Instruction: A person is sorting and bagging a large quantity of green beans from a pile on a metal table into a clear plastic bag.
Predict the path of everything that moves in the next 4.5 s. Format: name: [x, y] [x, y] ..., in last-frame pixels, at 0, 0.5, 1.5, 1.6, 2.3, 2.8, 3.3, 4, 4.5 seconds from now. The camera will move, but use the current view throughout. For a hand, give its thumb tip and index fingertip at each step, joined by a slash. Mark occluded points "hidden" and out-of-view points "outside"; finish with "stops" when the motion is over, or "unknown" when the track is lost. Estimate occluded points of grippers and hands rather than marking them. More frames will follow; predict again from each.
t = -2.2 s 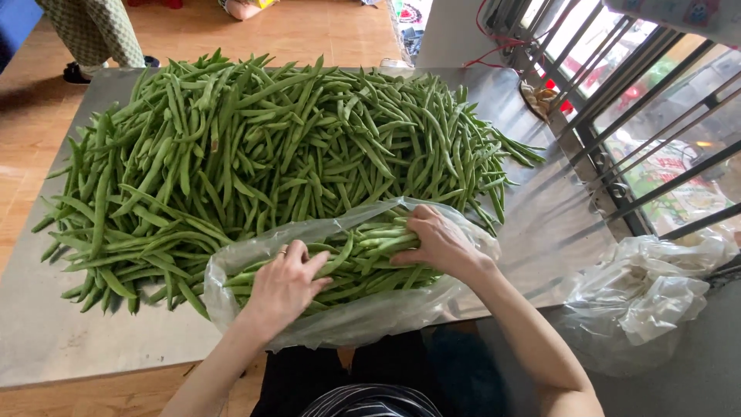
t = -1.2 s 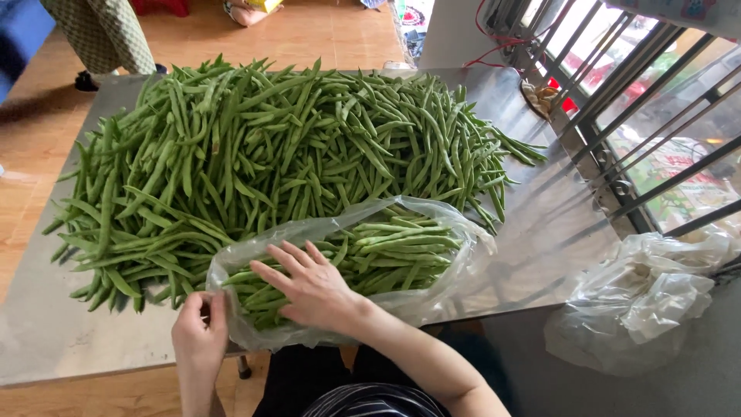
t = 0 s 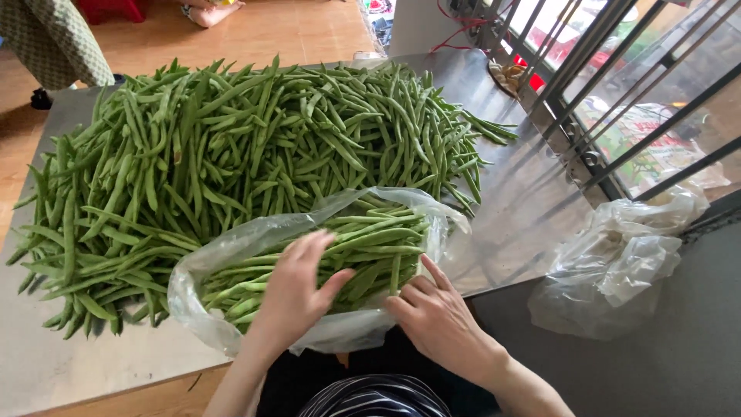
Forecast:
left hand: [351, 273]/[335, 236] [415, 267]/[396, 207] [340, 227]/[329, 184] [334, 211]/[329, 219] [313, 203]/[302, 180] [261, 227]/[255, 229] [230, 285]/[182, 268] [207, 333]/[210, 336] [217, 344]/[207, 349]
right hand: [404, 311]/[391, 308] [426, 213]/[431, 201] [377, 283]/[371, 224] [378, 297]/[349, 217] [389, 287]/[362, 231] [362, 231]/[372, 229] [436, 254]/[458, 223] [426, 277]/[417, 282] [400, 277]/[403, 295]

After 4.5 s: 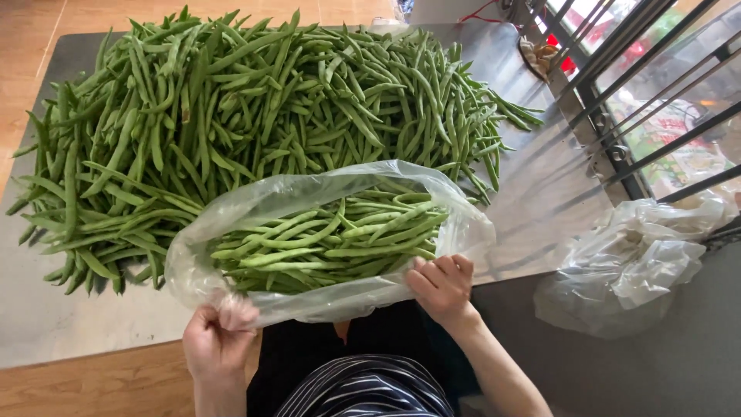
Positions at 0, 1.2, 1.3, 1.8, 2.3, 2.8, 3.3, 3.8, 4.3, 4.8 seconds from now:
small handful of green beans: hidden hidden hidden hidden [245, 101] [213, 86] [204, 77] [125, 68] [232, 164] [293, 225]
small handful of green beans: hidden hidden hidden [354, 95] [358, 91] [395, 75] [352, 101] [407, 66] [383, 171] [383, 209]
left hand: [220, 311]/[210, 315] [262, 198]/[265, 199] [258, 188]/[260, 186] [264, 157]/[267, 169] [253, 116]/[256, 117] [225, 104]/[218, 102] [228, 104]/[221, 96] [129, 55]/[135, 48] [248, 176]/[263, 163] [298, 250]/[318, 230]
right hand: [415, 262]/[416, 279] [389, 190]/[392, 179] [382, 180]/[393, 162] [355, 112]/[358, 106] [362, 109]/[363, 101] [397, 100]/[403, 99] [359, 129]/[364, 121] [406, 103]/[409, 108] [392, 199]/[388, 180] [420, 228]/[387, 207]

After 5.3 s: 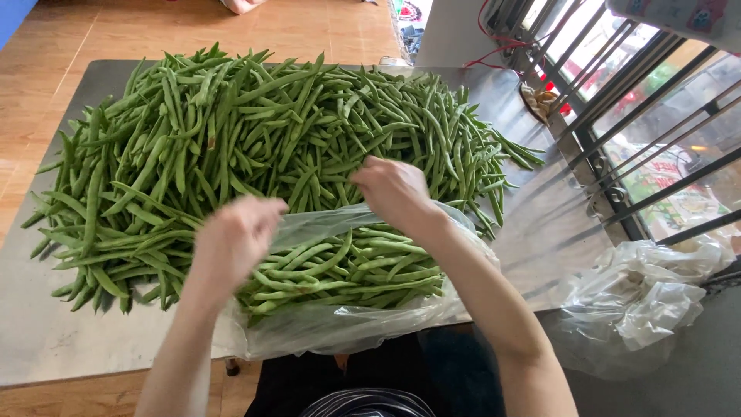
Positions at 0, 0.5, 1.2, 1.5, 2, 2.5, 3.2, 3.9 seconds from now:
small handful of green beans: hidden [223, 154] [192, 158] [189, 182] [324, 257] [305, 260] hidden hidden
small handful of green beans: hidden [342, 144] [376, 141] [386, 213] [396, 236] [395, 238] hidden hidden
left hand: [276, 223]/[288, 210] [233, 184]/[237, 189] [153, 133]/[160, 113] [189, 168]/[188, 175] [355, 270]/[362, 263] [310, 276]/[332, 265] [243, 189]/[248, 185] [252, 189]/[251, 182]
right hand: [360, 188]/[360, 190] [344, 172]/[339, 173] [389, 165]/[389, 175] [402, 233]/[396, 246] [428, 251]/[407, 238] [432, 256]/[409, 239] [363, 183]/[347, 175] [361, 159]/[355, 158]

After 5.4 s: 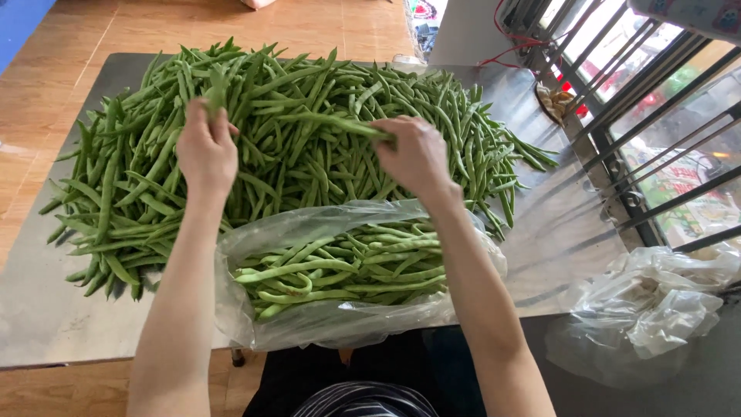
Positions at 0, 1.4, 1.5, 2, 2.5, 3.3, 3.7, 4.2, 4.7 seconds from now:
small handful of green beans: [215, 98] [313, 275] [313, 269] hidden hidden hidden hidden hidden hidden
small handful of green beans: [353, 126] [347, 270] [356, 252] hidden hidden hidden hidden hidden hidden
left hand: [221, 114]/[221, 112] [320, 276]/[330, 262] [326, 278]/[328, 258] [218, 285]/[178, 285] [190, 289]/[203, 313] [316, 302]/[302, 286] [244, 252]/[210, 234] [233, 228]/[221, 235] [234, 176]/[224, 181]
right hand: [374, 147]/[369, 129] [353, 277]/[349, 271] [376, 256]/[371, 252] [389, 256]/[383, 241] [285, 296]/[272, 252] [411, 342]/[418, 313] [471, 225]/[483, 208] [484, 215]/[480, 225] [449, 169]/[458, 161]

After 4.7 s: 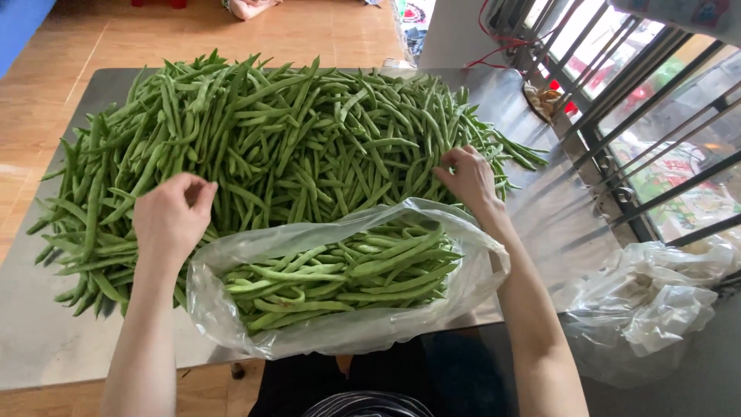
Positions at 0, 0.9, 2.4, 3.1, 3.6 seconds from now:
small handful of green beans: hidden [248, 115] [304, 160] [231, 109] [328, 275]
small handful of green beans: [446, 166] [486, 117] [386, 132] [466, 111] [383, 252]
left hand: [217, 188]/[207, 193] [249, 128]/[251, 118] [295, 166]/[305, 163] [238, 116]/[262, 130] [330, 285]/[339, 264]
right hand: [435, 172]/[444, 164] [453, 149]/[448, 144] [390, 148]/[387, 145] [444, 133]/[420, 132] [373, 273]/[376, 238]

